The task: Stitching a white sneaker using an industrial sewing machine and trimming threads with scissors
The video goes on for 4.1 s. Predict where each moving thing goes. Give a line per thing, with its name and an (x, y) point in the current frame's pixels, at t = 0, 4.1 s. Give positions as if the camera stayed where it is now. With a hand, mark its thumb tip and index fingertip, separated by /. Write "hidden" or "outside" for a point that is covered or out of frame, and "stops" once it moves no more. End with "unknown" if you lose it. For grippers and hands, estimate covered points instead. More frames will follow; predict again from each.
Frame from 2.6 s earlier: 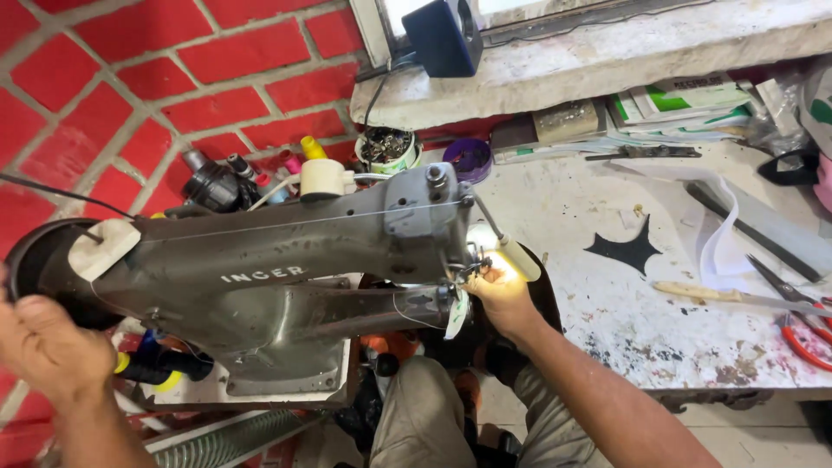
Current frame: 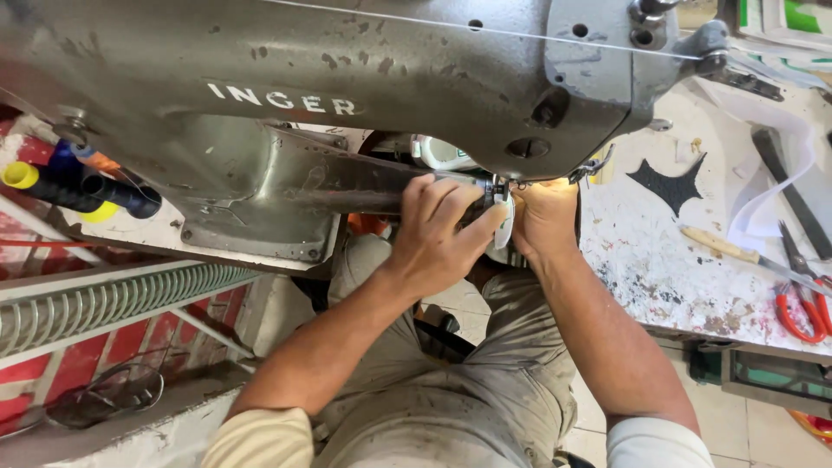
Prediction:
white sneaker with green stripe: (468, 175) (482, 192)
left hand: (471, 219)/(479, 210) (215, 231)/(219, 235)
right hand: (492, 179)/(515, 137) (509, 182)/(518, 156)

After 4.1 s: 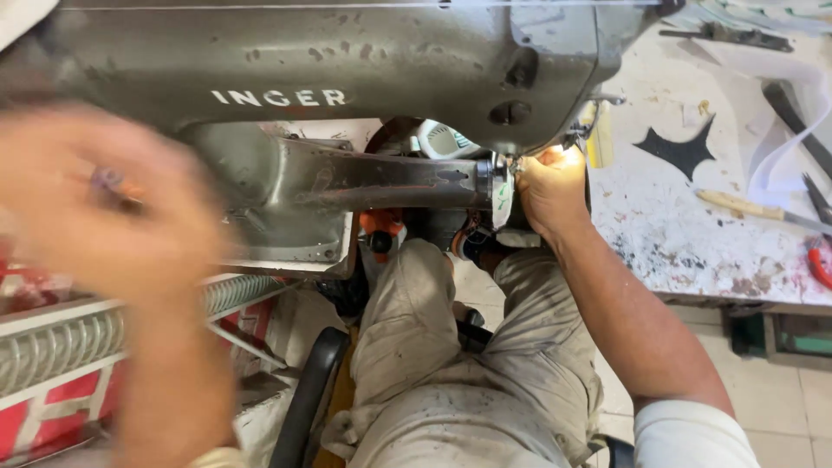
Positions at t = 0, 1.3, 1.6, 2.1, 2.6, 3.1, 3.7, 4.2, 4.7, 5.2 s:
white sneaker with green stripe: (474, 162) (525, 166) (526, 166) (530, 165) (531, 171) (479, 162) (476, 162) (475, 161) (485, 166) (485, 168)
left hand: (224, 221)/(228, 224) (497, 197)/(498, 183) (499, 194)/(504, 188) (509, 196)/(508, 191) (504, 202)/(504, 196) (503, 198)/(505, 196) (500, 199)/(503, 194) (499, 195)/(500, 195) (498, 191)/(499, 187) (495, 201)/(503, 196)
right hand: (499, 150)/(506, 123) (504, 193)/(511, 188) (509, 193)/(508, 198) (516, 194)/(519, 197) (506, 218)/(512, 217) (522, 179)/(527, 172) (514, 185)/(523, 176) (511, 188)/(525, 178) (509, 189)/(521, 179) (509, 189)/(519, 180)

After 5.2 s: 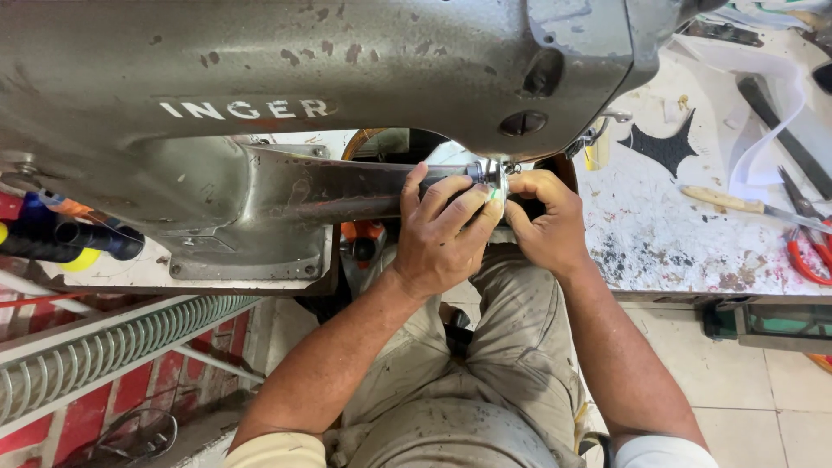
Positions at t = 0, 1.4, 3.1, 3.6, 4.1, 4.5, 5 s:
white sneaker with green stripe: (476, 175) (493, 179) (481, 218) (509, 250) (541, 383) (502, 378) (508, 332)
right hand: (500, 196)/(510, 186) (502, 201)/(510, 198) (501, 164)/(485, 152) (536, 215)/(532, 193) (549, 329)/(522, 288) (521, 327)/(519, 295) (538, 272)/(527, 284)

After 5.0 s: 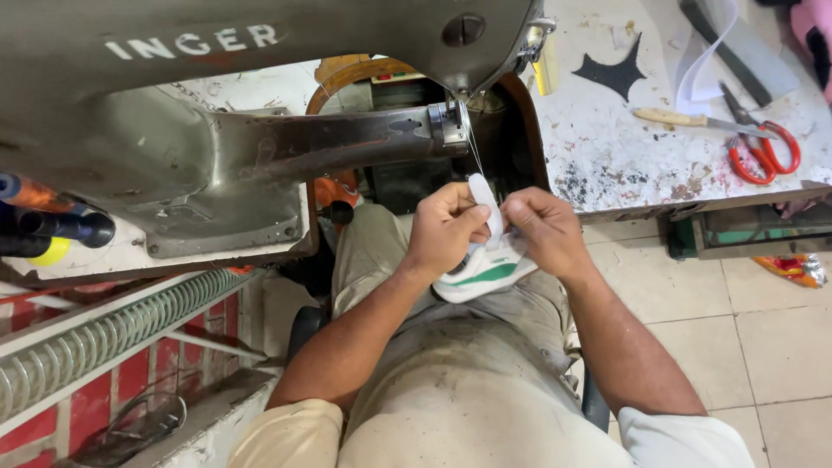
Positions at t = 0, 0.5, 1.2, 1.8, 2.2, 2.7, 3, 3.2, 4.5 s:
white sneaker with green stripe: (486, 264) (496, 240) (491, 226) (488, 216) (478, 213) (472, 217) (462, 214) (461, 215) (462, 250)
red-handled scissors: (754, 137) (754, 137) (754, 137) (754, 137) (753, 130) (787, 116) (766, 166) (747, 211) (536, 265)
left hand: (486, 208)/(486, 196) (480, 200)/(479, 198) (472, 188)/(476, 198) (463, 203)/(458, 207) (453, 203)/(450, 208) (450, 202)/(448, 210) (447, 203)/(448, 203) (452, 200)/(447, 202) (466, 232)/(461, 238)
right hand: (508, 203)/(499, 216) (614, 163)/(607, 173) (695, 170)/(695, 181) (769, 164)/(784, 157) (768, 145)/(776, 130) (778, 150)/(805, 128) unknown

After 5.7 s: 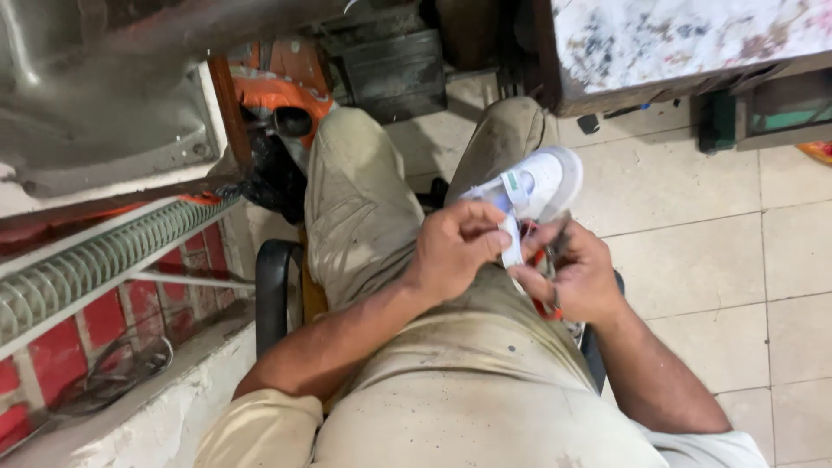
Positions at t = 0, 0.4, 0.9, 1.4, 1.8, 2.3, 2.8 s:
white sneaker with green stripe: (523, 198) (818, 0) outside outside outside outside outside
red-handled scissors: (554, 263) (749, 164) (820, 112) (814, 25) outside outside (795, 41)
left hand: (505, 238)/(500, 213) (723, 106)/(737, 125) outside outside outside outside outside
right hand: (514, 271)/(531, 245) (665, 160)/(714, 137) (745, 92)/(812, 66) (730, 35)/outside (764, 18)/outside (778, 60)/outside (801, 32)/(818, 42)

